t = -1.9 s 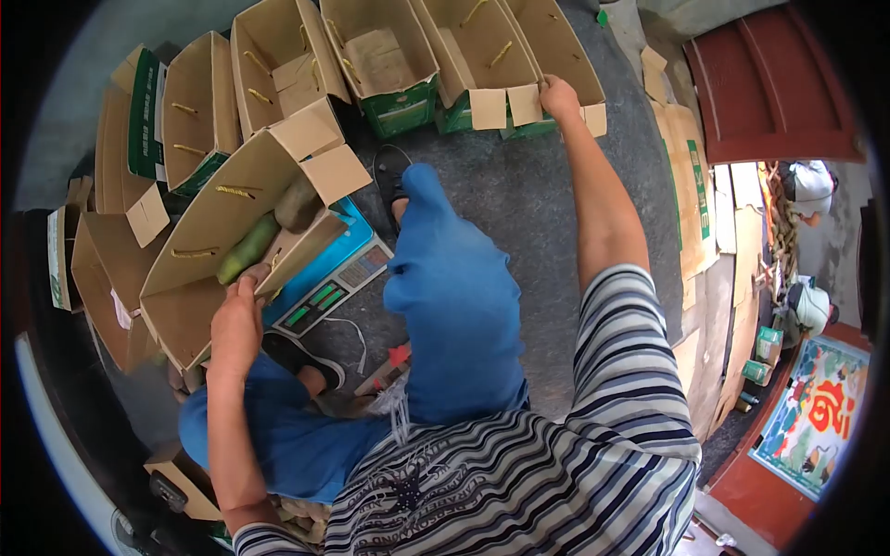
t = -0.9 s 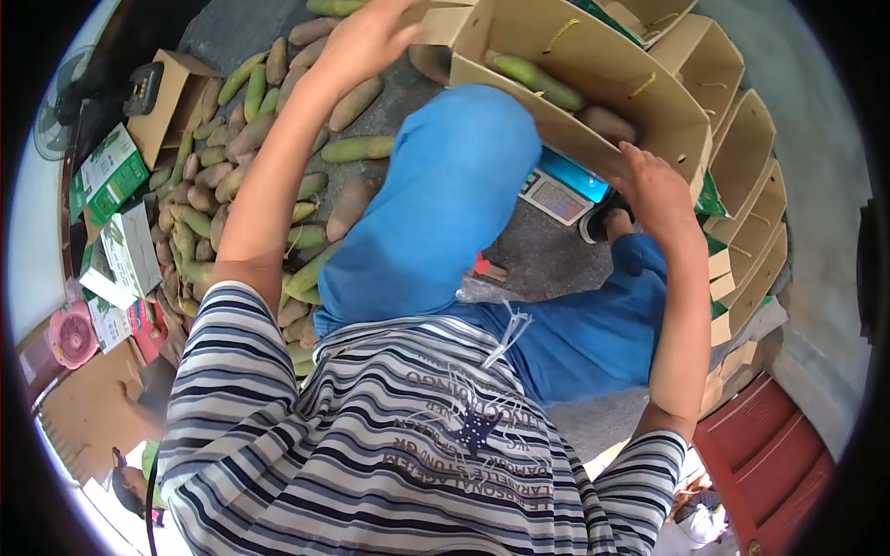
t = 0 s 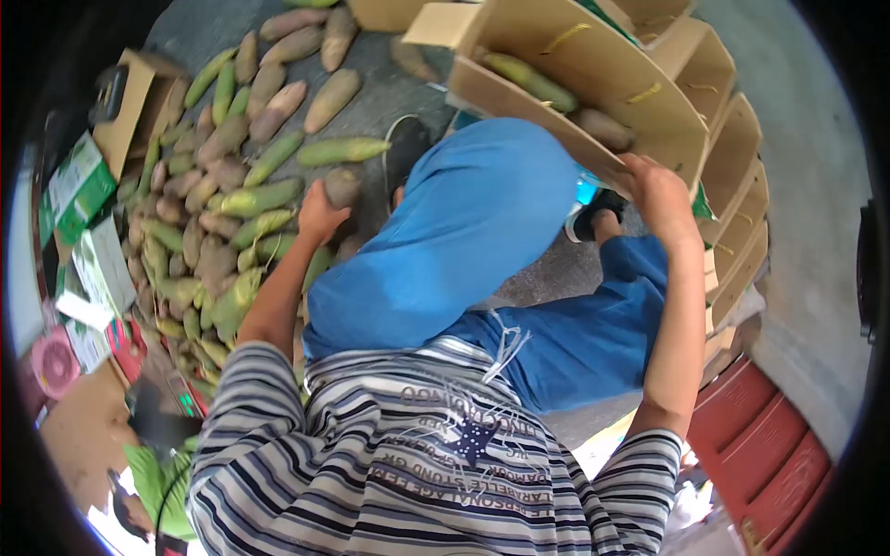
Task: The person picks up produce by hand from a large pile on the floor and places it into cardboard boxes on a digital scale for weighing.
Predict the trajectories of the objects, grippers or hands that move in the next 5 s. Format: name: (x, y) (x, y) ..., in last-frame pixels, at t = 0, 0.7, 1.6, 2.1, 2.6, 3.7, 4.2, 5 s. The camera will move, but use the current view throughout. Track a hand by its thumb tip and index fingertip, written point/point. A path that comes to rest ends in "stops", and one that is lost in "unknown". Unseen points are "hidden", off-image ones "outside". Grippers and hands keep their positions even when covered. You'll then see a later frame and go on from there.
reddish-brown radish: (341, 186) (612, 92) (558, 119) (558, 119) (558, 119) (558, 119) (558, 119) hidden
thick green radish: (236, 299) (236, 299) (290, 183) (433, 11) (571, 86) (571, 86) (571, 86) hidden
long green radish: (342, 150) (342, 150) (342, 150) (342, 150) (342, 150) (328, 105) (659, 140) (634, 148)
left hand: (346, 208)/(324, 178) (584, 114)/(604, 54) (270, 256)/(265, 241) outside outside (338, 109)/(314, 96) (622, 106)/(645, 73) (611, 130)/(615, 103)
right hand: (632, 177)/(623, 160) (628, 181)/(621, 162) (629, 183)/(621, 164) (628, 178)/(623, 166) (625, 180)/(617, 166) (628, 183)/(621, 169) (628, 180)/(617, 167) (673, 198)/(684, 187)

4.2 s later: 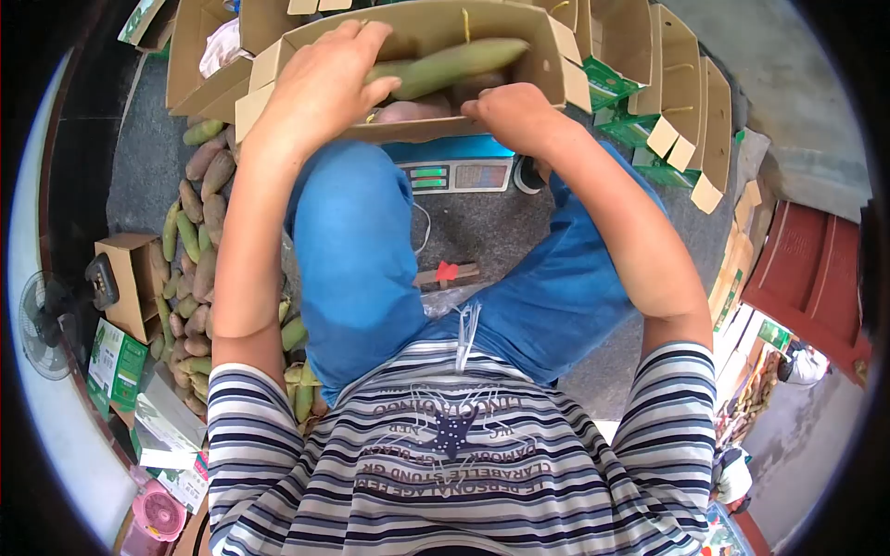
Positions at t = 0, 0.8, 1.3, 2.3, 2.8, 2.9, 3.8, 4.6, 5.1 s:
green-printed cardboard box with yellow handles: (417, 76) (417, 76) (417, 76) (417, 76) (417, 76) (417, 76) (417, 76) (417, 96) (404, 88)
long green radish: (452, 65) (447, 86) (445, 82) (455, 79) stops
left hand: (386, 73)/(383, 31) (405, 95)/(394, 71) (411, 99)/(400, 70) (406, 94)/(395, 70) (402, 100)/(394, 73) (402, 100)/(395, 75) (399, 95)/(392, 74) (400, 127)/(397, 102) (389, 115)/(395, 111)
right hand: (490, 114)/(476, 110) (508, 100)/(518, 82) (501, 118)/(511, 100) (524, 293)/(489, 279) (583, 140)/(580, 127) (582, 140)/(579, 126) (578, 135)/(576, 124) (591, 128)/(566, 140) (592, 159)/(574, 167)

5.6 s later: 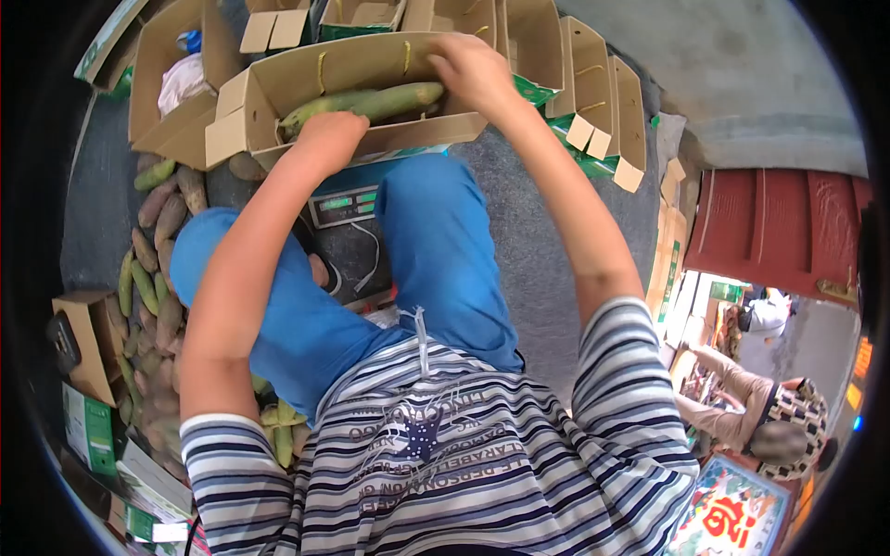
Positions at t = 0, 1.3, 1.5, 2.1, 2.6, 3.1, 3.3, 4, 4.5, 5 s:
green-printed cardboard box with yellow handles: (626, 125) (626, 125) (626, 125) (626, 125) (642, 126) (621, 213) (603, 233) (567, 164) (367, 98) (344, 103)
green-printed cardboard box with yellow handles: (362, 104) (590, 342) (590, 363) (582, 357) stops
left hand: (349, 139)/(350, 134) (530, 209)/(540, 200) (462, 154)/(468, 140) (357, 152)/(358, 137) (327, 172)/(320, 156) (349, 165)/(345, 151) (348, 166)/(344, 151) (326, 174)/(315, 160) (316, 185)/(303, 176) (324, 177)/(327, 169)
right hand: (435, 57)/(432, 43) (598, 371)/(595, 380) (595, 390)/(591, 400) (627, 279)/(634, 271) (605, 162)/(608, 159) (555, 231)/(557, 231) (538, 213)/(546, 189) (584, 229)/(587, 220) (403, 138)/(400, 124) (406, 140)/(399, 129)

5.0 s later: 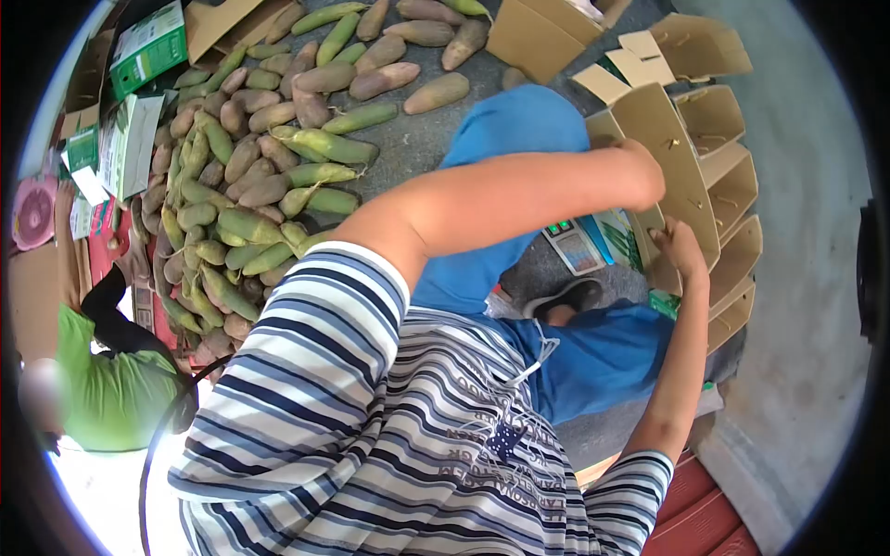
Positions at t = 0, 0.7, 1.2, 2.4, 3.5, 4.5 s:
green-printed cardboard box with yellow handles: (661, 174) (649, 188) stops
green radish: (250, 224) (250, 224) (250, 224) (686, 122) (619, 180) (619, 180)
left hand: (628, 198)/(627, 193) (333, 171)/(333, 149) (310, 199)/(306, 188) (665, 95)/(670, 84) (361, 229)/(352, 209) (378, 153)/(381, 133)
right hand: (652, 234)/(654, 223) (645, 238)/(650, 220) (645, 244)/(643, 226) (646, 237)/(644, 224) (640, 242)/(640, 223) (640, 242)/(633, 232)

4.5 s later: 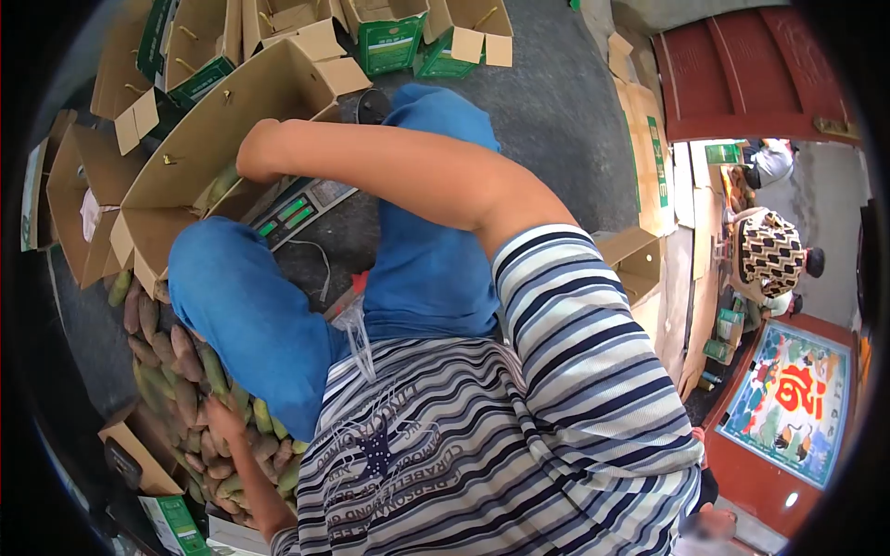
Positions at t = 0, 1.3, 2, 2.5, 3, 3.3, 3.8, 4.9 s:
green radish: hidden (266, 428) (151, 243) hidden hidden hidden hidden hidden
long green radish: hidden hidden hidden (314, 431) (307, 422) (213, 394) (238, 144) (238, 144)
left hand: (227, 394)/(212, 388) (289, 445)/(270, 446) (121, 279)/(91, 271) (290, 425)/(280, 429) (305, 414)/(296, 432) (214, 391)/(203, 397) (174, 327)/(165, 326) (190, 383)/(169, 382)

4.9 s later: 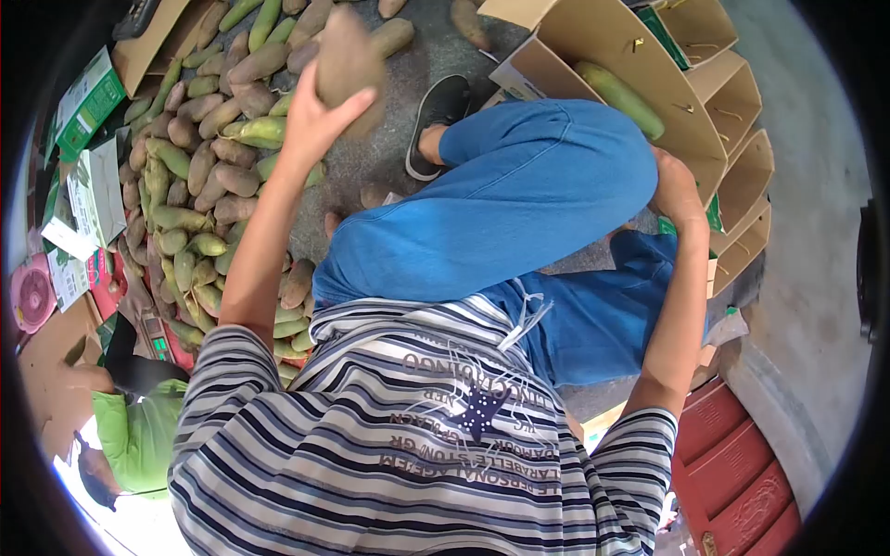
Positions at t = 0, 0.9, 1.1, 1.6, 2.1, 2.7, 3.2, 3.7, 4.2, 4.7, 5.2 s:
brown radish: (350, 72) hidden hidden (547, 43) (547, 43) (547, 43) (547, 43) hidden hidden hidden hidden
reddish-brown radish: hidden (333, 233) (336, 229) (425, 159) (591, 63) (591, 63) (591, 63) hidden hidden hidden hidden
brown radish: (374, 195) (374, 195) (374, 195) (374, 195) (374, 195) (370, 192) (353, 142) (686, 94) (632, 106) (614, 111) (614, 111)
left hand: (371, 94)/(344, 53) (348, 229)/(333, 232) (355, 226)/(335, 224) (514, 24)/outside (383, 154)/(372, 132) (352, 210)/(347, 184) (356, 160)/(348, 154) (706, 117)/(733, 73) (682, 127)/(706, 100) (617, 125)/(635, 94) (603, 124)/(612, 102)
right hand: (647, 169)/(638, 148) (641, 171)/(640, 151) (642, 171)/(639, 149) (646, 171)/(636, 146) (640, 168)/(634, 144) (644, 171)/(639, 149) (644, 171)/(638, 146) (636, 167)/(642, 155) (660, 171)/(671, 165) (749, 226)/(753, 213) (720, 288)/(699, 266)

